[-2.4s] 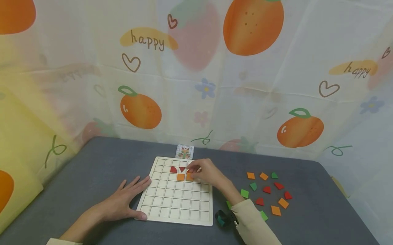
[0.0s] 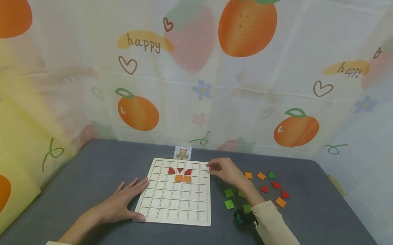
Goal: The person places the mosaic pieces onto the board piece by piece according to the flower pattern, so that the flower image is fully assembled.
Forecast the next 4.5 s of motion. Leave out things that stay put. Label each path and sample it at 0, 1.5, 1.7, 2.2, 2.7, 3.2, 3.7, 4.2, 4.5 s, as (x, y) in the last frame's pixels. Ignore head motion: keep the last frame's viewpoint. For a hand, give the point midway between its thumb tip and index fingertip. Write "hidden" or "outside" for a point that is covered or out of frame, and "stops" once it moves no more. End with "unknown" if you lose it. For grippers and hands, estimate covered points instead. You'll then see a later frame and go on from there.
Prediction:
orange square tile: (249, 176) (249, 175) (249, 176) (242, 174) (226, 173) (209, 173) (195, 175) (185, 176) (179, 175)
right hand: (205, 169) (243, 175) (243, 173) (237, 170) (221, 169) (203, 169) (190, 171) (179, 172) (174, 172)

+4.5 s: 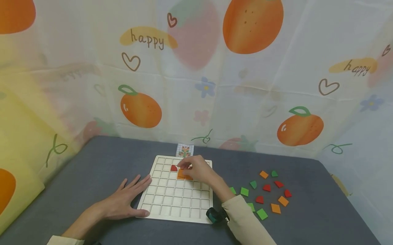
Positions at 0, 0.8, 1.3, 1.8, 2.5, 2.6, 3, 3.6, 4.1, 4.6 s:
orange square tile: (182, 173) (172, 175) stops
right hand: (177, 169) (168, 171) (167, 170) (168, 171) (175, 170) (179, 168) (197, 163) (226, 166) (248, 166) (258, 172)

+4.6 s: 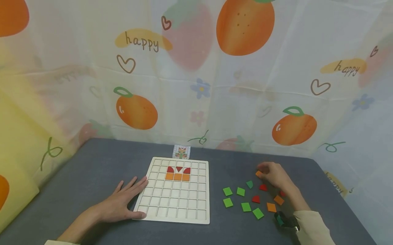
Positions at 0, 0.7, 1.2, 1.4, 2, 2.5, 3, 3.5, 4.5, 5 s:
orange square tile: (259, 174) (257, 175) (248, 171) (243, 171) (229, 170) (218, 170) (203, 172) (188, 175) (176, 183) (176, 185)
right hand: (254, 172) (251, 169) (242, 166) (237, 166) (223, 165) (212, 166) (196, 167) (182, 171) (170, 178) (170, 180)

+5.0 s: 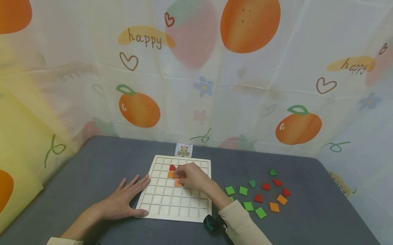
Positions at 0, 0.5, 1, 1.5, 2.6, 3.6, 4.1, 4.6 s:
dark green quarter-circle tile: (252, 183) (252, 183) (252, 183) (252, 183) hidden (253, 183) (244, 179) (232, 178)
right hand: (172, 179) (172, 180) (173, 180) (184, 173) (236, 174) (247, 179) (239, 175) (227, 174)

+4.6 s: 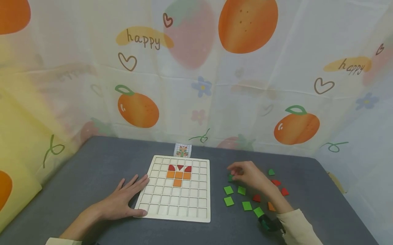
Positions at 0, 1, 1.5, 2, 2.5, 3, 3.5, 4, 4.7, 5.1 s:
dark green quarter-circle tile: (230, 178) (202, 179) (189, 183) stops
right hand: (226, 174) (197, 175) (183, 178) (180, 178) (179, 178) (180, 178) (182, 177) (197, 171) (243, 167) (259, 166)

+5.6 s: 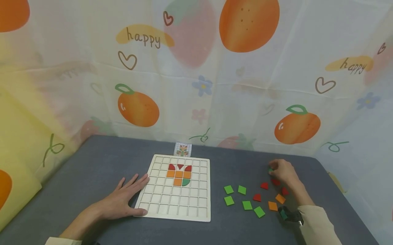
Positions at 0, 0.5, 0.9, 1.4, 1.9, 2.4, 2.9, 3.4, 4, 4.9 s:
dark green quarter-circle tile: (271, 171) (269, 172) (262, 170) (245, 167) (226, 168) (209, 171) (194, 176) (181, 178) (169, 181) (169, 181)
right hand: (265, 168) (264, 169) (256, 166) (239, 164) (221, 164) (203, 167) (189, 171) (175, 173) (163, 176) (164, 176)

